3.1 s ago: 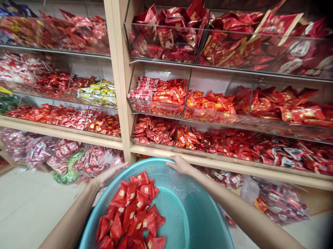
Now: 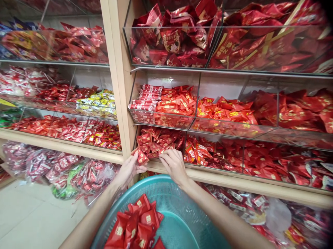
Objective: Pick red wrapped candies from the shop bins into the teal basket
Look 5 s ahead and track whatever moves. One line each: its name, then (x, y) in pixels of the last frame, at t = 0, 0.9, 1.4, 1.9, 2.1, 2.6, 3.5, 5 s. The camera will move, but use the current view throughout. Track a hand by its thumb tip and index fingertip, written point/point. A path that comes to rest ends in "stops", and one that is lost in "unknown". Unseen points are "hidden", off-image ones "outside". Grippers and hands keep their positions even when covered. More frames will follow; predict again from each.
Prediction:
teal plastic basket: (159, 220) (161, 237) (160, 236) (158, 235) (158, 236) (159, 238) (160, 228) (166, 218)
red and gold wrapped candy: (164, 150) (162, 189) (171, 211) (170, 217) (170, 216) (170, 215) (171, 233) (170, 232)
red and gold wrapped candy: (140, 156) (138, 170) (140, 170) (143, 175) (144, 174) (155, 176) (167, 216) (168, 215)
left hand: (139, 155)/(144, 157) (137, 165)/(143, 168) (140, 167)/(145, 167) (143, 171)/(144, 177) (143, 172)/(144, 179) (141, 169)/(147, 174) (146, 175)/(149, 173) (137, 166)/(149, 173)
right hand: (161, 159)/(159, 157) (166, 180)/(167, 183) (170, 200)/(169, 203) (146, 189)/(148, 189) (148, 184)/(150, 186) (162, 176)/(162, 177) (163, 208)/(161, 206) (158, 142)/(158, 143)

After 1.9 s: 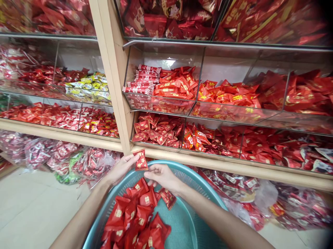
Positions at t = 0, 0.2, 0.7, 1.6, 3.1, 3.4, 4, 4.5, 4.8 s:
teal plastic basket: (156, 213) (156, 213) (157, 215) (158, 207) (164, 198) (164, 200) (163, 207) (163, 210) (161, 206)
red and gold wrapped candy: (168, 198) (167, 197) (168, 196) (168, 210) stops
red and gold wrapped candy: (140, 160) (142, 160) (153, 162) (165, 196) (165, 195) (165, 195) (165, 195) (166, 197) hidden
red and gold wrapped candy: hidden hidden hidden hidden hidden hidden (165, 137) (164, 184) (165, 189)
left hand: (141, 157)/(142, 163) (141, 158)/(142, 164) (139, 155)/(145, 160) (144, 161)/(147, 159) (135, 152)/(147, 159) stops
right hand: (144, 173)/(146, 174) (146, 169)/(148, 171) (160, 161)/(160, 162) (161, 190)/(159, 189) (156, 128)/(156, 130) (157, 130)/(157, 131) (166, 139)/(163, 139) (169, 178)/(169, 181) (171, 180)/(171, 183)

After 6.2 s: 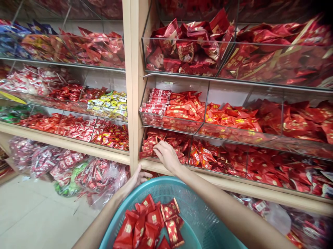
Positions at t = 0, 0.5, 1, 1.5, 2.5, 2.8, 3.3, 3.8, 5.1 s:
teal plastic basket: (169, 221) (170, 223) (171, 227) (171, 231) (170, 225) (168, 225) (168, 225) (170, 228) (181, 221)
red and gold wrapped candy: (174, 232) (174, 232) (174, 232) (175, 233) (174, 233) (174, 233) (174, 234) (174, 232) (187, 223)
red and gold wrapped candy: hidden (159, 150) (163, 183) (168, 205) (166, 206) (166, 206) (166, 206) (166, 206) (177, 196)
red and gold wrapped candy: hidden hidden hidden hidden hidden hidden hidden (159, 144) (153, 152)
right hand: (154, 149)/(153, 151) (158, 149)/(157, 151) (173, 179)/(172, 183) (177, 201)/(176, 202) (157, 156)/(158, 156) (142, 158)/(143, 155) (149, 150)/(150, 153) (158, 140)/(158, 144) (159, 145)/(159, 148)

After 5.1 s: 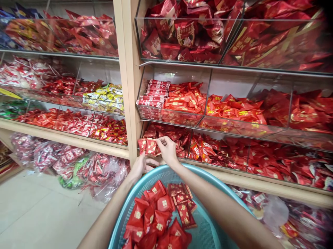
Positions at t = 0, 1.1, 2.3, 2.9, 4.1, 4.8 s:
teal plastic basket: (180, 213) (187, 225) (177, 222) (176, 222) (177, 227) (179, 231)
red and gold wrapped candy: (151, 147) (186, 200) (177, 197) (177, 198) hidden hidden
red and gold wrapped candy: hidden hidden (157, 147) (155, 145) (173, 189) (171, 191)
right hand: (158, 139)/(157, 142) (191, 189)/(192, 194) (168, 164)/(171, 167) (157, 151)/(158, 151) (177, 184)/(178, 189) (224, 204)/(215, 201)

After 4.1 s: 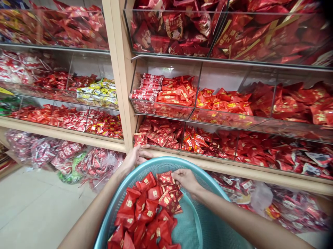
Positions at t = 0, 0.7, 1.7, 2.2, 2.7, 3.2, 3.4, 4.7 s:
teal plastic basket: (169, 210) (170, 213) (156, 209) (154, 207) (155, 210) (154, 212) (154, 212) (158, 209)
red and gold wrapped candy: (139, 140) (140, 141) (135, 146) (137, 149) (143, 152) (159, 194) (159, 194) hidden
red and gold wrapped candy: (166, 178) (165, 180) (152, 182) (151, 182) (152, 183) hidden hidden hidden
left hand: (141, 144)/(150, 146) (140, 145)/(148, 147) (136, 152)/(142, 162) (137, 156)/(144, 161) (140, 160)/(145, 162) (137, 167)/(142, 161) stops
right hand: (170, 173)/(171, 178) (211, 188)/(204, 187) (192, 184)/(188, 187) (172, 164)/(169, 160) (147, 148)/(146, 151) (164, 189)/(165, 190) (165, 192)/(166, 193) (174, 137)/(175, 139)

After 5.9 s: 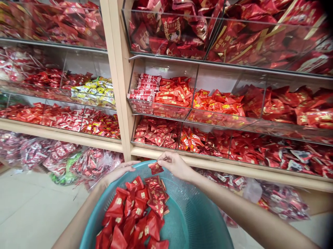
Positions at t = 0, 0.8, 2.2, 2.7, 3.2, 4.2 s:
teal plastic basket: (157, 211) (156, 203) (158, 209) (158, 210) (158, 209) (157, 203)
red and gold wrapped candy: (156, 168) (151, 183) stops
red and gold wrapped candy: hidden hidden (151, 142) (160, 169) (172, 193) (168, 193)
right hand: (158, 162)/(159, 164) (154, 168)/(154, 170) (155, 141)/(157, 146) (163, 166)/(166, 169) (173, 186)/(174, 189) (167, 129)/(166, 128)

